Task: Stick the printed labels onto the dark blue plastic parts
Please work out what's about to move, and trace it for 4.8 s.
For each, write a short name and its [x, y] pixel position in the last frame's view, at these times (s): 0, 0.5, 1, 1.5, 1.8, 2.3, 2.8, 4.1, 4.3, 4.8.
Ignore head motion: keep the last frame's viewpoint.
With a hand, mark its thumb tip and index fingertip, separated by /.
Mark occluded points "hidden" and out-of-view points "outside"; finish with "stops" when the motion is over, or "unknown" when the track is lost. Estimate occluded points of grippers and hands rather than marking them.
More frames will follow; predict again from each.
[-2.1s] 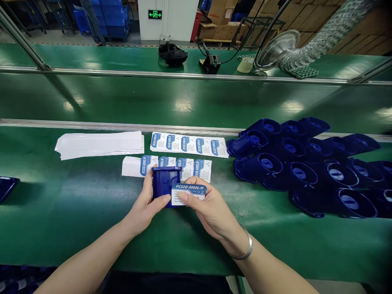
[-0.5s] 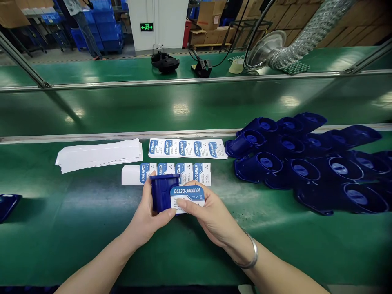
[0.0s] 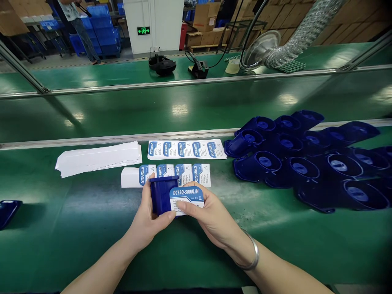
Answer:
dark blue plastic part: [164, 195] [164, 195] [163, 194] [161, 194] [161, 195] [158, 194] [167, 205] [179, 209] [183, 208] [182, 206]
blue and white printed label: [186, 200] [187, 200] [186, 201] [183, 196] [182, 197] [176, 197] [179, 212] [175, 213] [179, 212] [178, 209]
left hand: [175, 206]/[154, 172] [175, 205]/[154, 171] [172, 201]/[154, 172] [175, 205]/[157, 176] [169, 198]/[155, 175] [163, 197]/[157, 178] [171, 215]/[165, 186] [168, 195]/[189, 206] [173, 199]/[190, 207] [185, 221]/[186, 196]
right hand: [179, 201]/[181, 195] [180, 201]/[181, 194] [177, 203]/[180, 196] [181, 193]/[177, 190] [180, 196]/[176, 193] [189, 194]/[196, 200] [193, 195]/[205, 214] [195, 186]/[179, 178] [194, 184]/[185, 176] [193, 183]/[188, 174]

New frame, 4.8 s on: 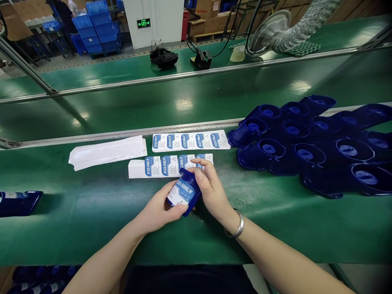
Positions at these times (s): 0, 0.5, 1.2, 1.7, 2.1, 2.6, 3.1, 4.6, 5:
dark blue plastic part: [185, 192] [181, 196] [180, 195] [176, 202] [175, 199] [176, 199] [183, 197] [47, 219] [35, 213]
blue and white printed label: [181, 194] [178, 200] [176, 198] [170, 209] [171, 204] [172, 203] [179, 202] [52, 209] [41, 203]
left hand: [189, 205]/[189, 184] [172, 181]/[181, 180] [192, 209]/[181, 180] [174, 185]/[178, 187] [183, 197]/[182, 185] [187, 199]/[183, 185] [194, 221]/[188, 182] [51, 216]/[31, 210] [37, 212]/[11, 207]
right hand: [195, 169]/[191, 163] [199, 184]/[187, 167] [194, 189]/[186, 169] [188, 206]/[179, 178] [186, 195]/[182, 172] [178, 187]/[180, 170] [181, 179]/[185, 167] [186, 184]/[183, 177] [185, 181]/[183, 176]

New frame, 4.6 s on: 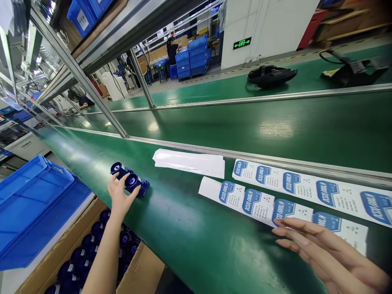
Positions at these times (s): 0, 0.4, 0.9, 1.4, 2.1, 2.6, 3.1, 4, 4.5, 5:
dark blue plastic part: [137, 185] [130, 178] [131, 174] stops
dark blue plastic part: outside outside outside outside hidden [245, 209] [248, 218] [255, 220] [260, 222] [261, 222]
blue and white printed label: [139, 180] [133, 173] [132, 167] stops
blue and white printed label: [232, 194] [232, 194] [232, 194] [289, 201] hidden [349, 249] [337, 241] [331, 252] [315, 250] [309, 247]
left hand: [138, 185]/[130, 175] [131, 178]/[122, 167] [212, 206]/[208, 174] [222, 208]/[222, 184] [259, 236]/[254, 201] [246, 194]/[257, 200] [240, 198]/[253, 195] [266, 220]/[241, 185] stops
right hand: [294, 236]/[285, 223] [291, 230]/[285, 221] [250, 193]/[251, 178] [275, 200]/[275, 201] unknown

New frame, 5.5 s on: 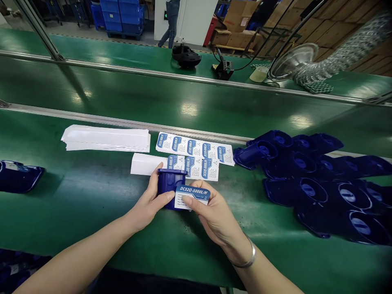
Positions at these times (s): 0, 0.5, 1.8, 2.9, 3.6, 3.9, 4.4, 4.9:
dark blue plastic part: [171, 189] [171, 188] [171, 188] [171, 187] [170, 188] [169, 189] [166, 186] [164, 183]
blue and white printed label: [192, 198] [192, 198] [192, 198] [193, 197] [192, 196] [190, 197] [188, 192] [184, 189]
left hand: [171, 189]/[159, 162] [173, 188]/[162, 162] [173, 191]/[165, 163] [179, 199]/[164, 163] [179, 200]/[163, 163] [176, 192]/[165, 164] [179, 199]/[161, 166] [169, 186]/[162, 165]
right hand: [185, 196]/[192, 196] [185, 196]/[192, 197] [186, 196]/[193, 197] [186, 195]/[192, 196] [186, 195]/[192, 193] [184, 196]/[189, 194] [191, 189]/[188, 181] [204, 181]/[201, 180]

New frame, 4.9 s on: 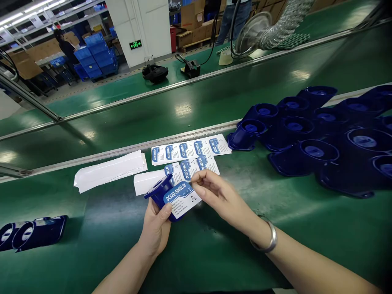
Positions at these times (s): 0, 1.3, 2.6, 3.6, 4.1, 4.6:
dark blue plastic part: [165, 198] [176, 210] [189, 206] [181, 216] [188, 213] [180, 225]
blue and white printed label: [182, 198] [177, 215] [186, 208] [180, 221] [185, 219] [177, 233]
left hand: [169, 200]/[161, 181] [164, 205]/[178, 192] [201, 233]/[186, 191] [185, 210]/[188, 200] [203, 230]/[190, 200] [177, 201]/[183, 207]
right hand: [192, 187]/[193, 186] [203, 179]/[195, 174] [195, 183]/[188, 178] [187, 208]/[181, 189] [185, 209]/[182, 188] [186, 223]/[178, 200]

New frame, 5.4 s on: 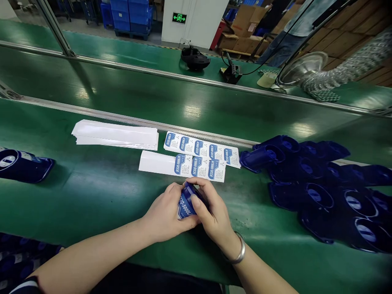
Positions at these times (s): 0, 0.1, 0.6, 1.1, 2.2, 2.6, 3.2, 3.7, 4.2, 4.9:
dark blue plastic part: [190, 203] [188, 200] [197, 204] [204, 198] [33, 180] [72, 172] stops
dark blue plastic part: [261, 158] [261, 158] [261, 158] [261, 158] [261, 158] [261, 158] [261, 158] [273, 147] [173, 172] [176, 182]
blue and white printed label: [185, 207] [184, 204] [189, 208] [193, 200] hidden hidden hidden hidden hidden hidden
blue and white printed label: [183, 165] [183, 165] [183, 165] [183, 165] [183, 165] [183, 165] [203, 160] [322, 118] [212, 178] [217, 196]
left hand: [202, 217]/[192, 196] [204, 215]/[194, 194] [201, 224]/[196, 189] [200, 229]/[195, 180] [51, 175]/[32, 160] [78, 172]/[57, 146] [168, 182]/[173, 157] [175, 183]/[178, 156] [176, 163]/[183, 164] [180, 178]/[174, 162]
right hand: [192, 194]/[188, 181] [193, 189]/[188, 179] [203, 179]/[196, 176] [212, 177]/[201, 170] [191, 186]/[186, 184] [196, 176]/[192, 167] [213, 156]/[212, 157] [264, 144]/[316, 127] [210, 197]/[226, 184] [208, 195]/[213, 197]

